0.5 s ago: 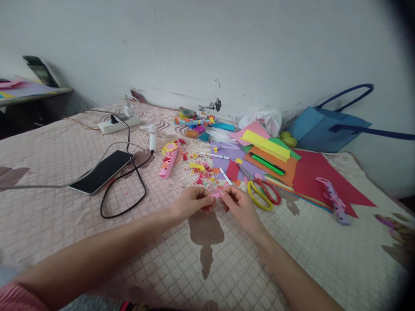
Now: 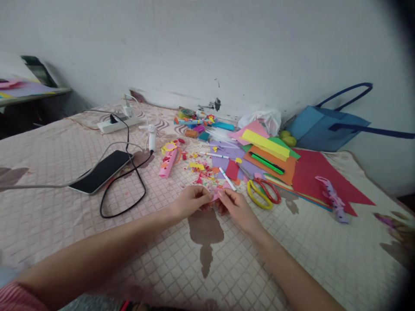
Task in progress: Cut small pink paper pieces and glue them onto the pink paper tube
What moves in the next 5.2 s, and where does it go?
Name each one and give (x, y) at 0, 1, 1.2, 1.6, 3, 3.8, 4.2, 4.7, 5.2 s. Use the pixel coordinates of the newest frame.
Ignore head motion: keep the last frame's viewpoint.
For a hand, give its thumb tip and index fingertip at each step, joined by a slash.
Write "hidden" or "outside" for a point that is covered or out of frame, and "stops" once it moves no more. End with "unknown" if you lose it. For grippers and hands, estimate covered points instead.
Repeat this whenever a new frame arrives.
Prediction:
scissors with yellow and red handles: (257, 187) (257, 187) (257, 187) (254, 184) (238, 189) stops
left hand: (217, 196)/(211, 203) (218, 199)/(212, 204) (217, 196)/(211, 202) (213, 189)/(207, 194) (218, 198)/(211, 202) (218, 194)/(212, 203) (218, 197)/(211, 203) (217, 193)/(211, 202) (218, 198)/(212, 203)
right hand: (217, 194)/(218, 204) (220, 191)/(220, 201) (220, 191)/(221, 201) (253, 188)/(263, 185) (219, 194)/(224, 195) (219, 196)/(223, 196) (222, 193)/(225, 195) (219, 196)/(223, 195) (222, 193)/(226, 195)

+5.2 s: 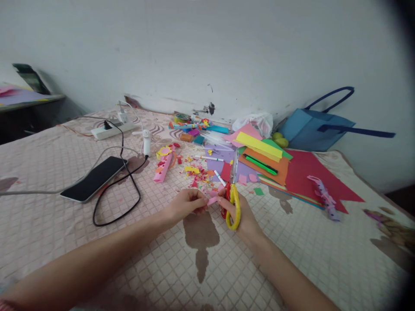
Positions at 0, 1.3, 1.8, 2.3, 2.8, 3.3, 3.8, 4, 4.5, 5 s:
scissors with yellow and red handles: (233, 190) (231, 191) (230, 191) (231, 191) (237, 188) (243, 185) (231, 193) stops
right hand: (216, 196)/(220, 198) (214, 198)/(219, 198) (214, 199)/(217, 199) (213, 200)/(217, 199) (221, 193)/(225, 193) (228, 189)/(231, 190) (215, 199)/(220, 198) (214, 201)/(218, 199) stops

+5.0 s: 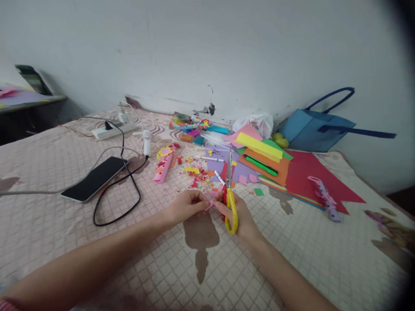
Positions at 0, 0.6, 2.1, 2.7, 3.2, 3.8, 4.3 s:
scissors with yellow and red handles: (230, 194) (230, 194) (214, 206) stops
small pink paper piece: (211, 204) (210, 201) (200, 168) stops
left hand: (214, 204)/(208, 209) (213, 201)/(206, 207) (201, 166)/(200, 173) stops
right hand: (212, 201)/(217, 201) (212, 201)/(217, 201) (206, 206)/(205, 214) (206, 206)/(204, 213) (204, 206)/(206, 215) stops

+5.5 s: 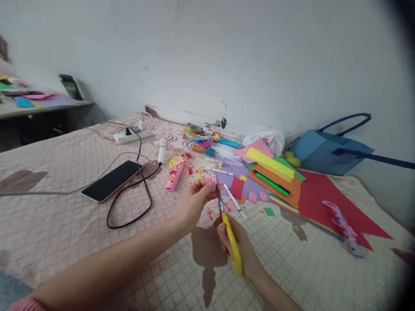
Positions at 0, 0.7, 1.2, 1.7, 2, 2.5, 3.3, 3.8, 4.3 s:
scissors with yellow and red handles: (226, 221) (226, 221) (226, 222) (240, 212) (247, 207) (245, 209) (251, 207) stops
small pink paper piece: (213, 182) (214, 182) (213, 180) (215, 184) (225, 206) (226, 211) stops
left hand: (216, 182)/(215, 188) (215, 182)/(215, 187) (214, 181)/(214, 185) (218, 183)/(215, 188) (227, 205)/(222, 209) (229, 211)/(225, 214) (230, 207)/(233, 206) (232, 210)/(227, 213) (234, 219)/(227, 218)

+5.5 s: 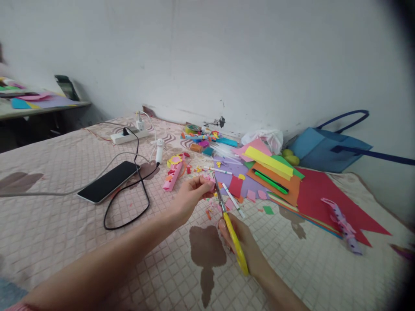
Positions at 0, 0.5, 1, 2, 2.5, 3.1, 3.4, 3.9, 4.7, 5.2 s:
scissors with yellow and red handles: (227, 220) (226, 220) (227, 221) (227, 220) (238, 213) (236, 214) (237, 213) (244, 208) (248, 207) (248, 207)
small pink paper piece: (211, 181) (211, 181) (211, 181) (211, 180) hidden hidden hidden (224, 209) stops
left hand: (216, 183)/(212, 189) (216, 183)/(213, 189) (215, 183)/(213, 189) (213, 181)/(211, 187) (212, 195)/(208, 198) (195, 185)/(194, 188) (207, 189)/(204, 193) (224, 217)/(220, 219) (229, 211)/(223, 214) (229, 210)/(222, 213)
right hand: (216, 225)/(224, 234) (216, 224)/(225, 233) (218, 223)/(224, 231) (217, 222)/(225, 233) (226, 212)/(232, 225) (225, 215)/(232, 226) (226, 213)/(233, 224) (225, 215)/(230, 213) (229, 210)/(234, 213) (229, 210)/(233, 213)

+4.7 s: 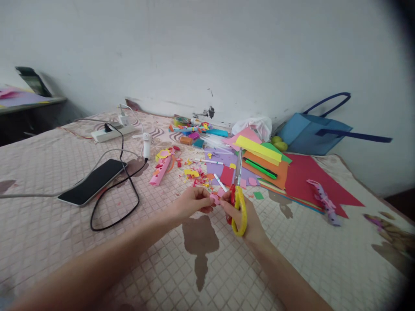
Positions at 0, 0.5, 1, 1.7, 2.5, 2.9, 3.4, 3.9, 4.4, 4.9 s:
scissors with yellow and red handles: (237, 194) (237, 195) (236, 195) (221, 207) stops
small pink paper piece: (215, 199) (215, 199) (214, 199) (199, 172) stops
left hand: (219, 200)/(214, 203) (219, 200)/(213, 203) (220, 200)/(215, 204) (202, 173)/(200, 178) stops
right hand: (219, 199)/(224, 201) (219, 199)/(224, 201) (218, 199)/(223, 201) (211, 211)/(219, 219) stops

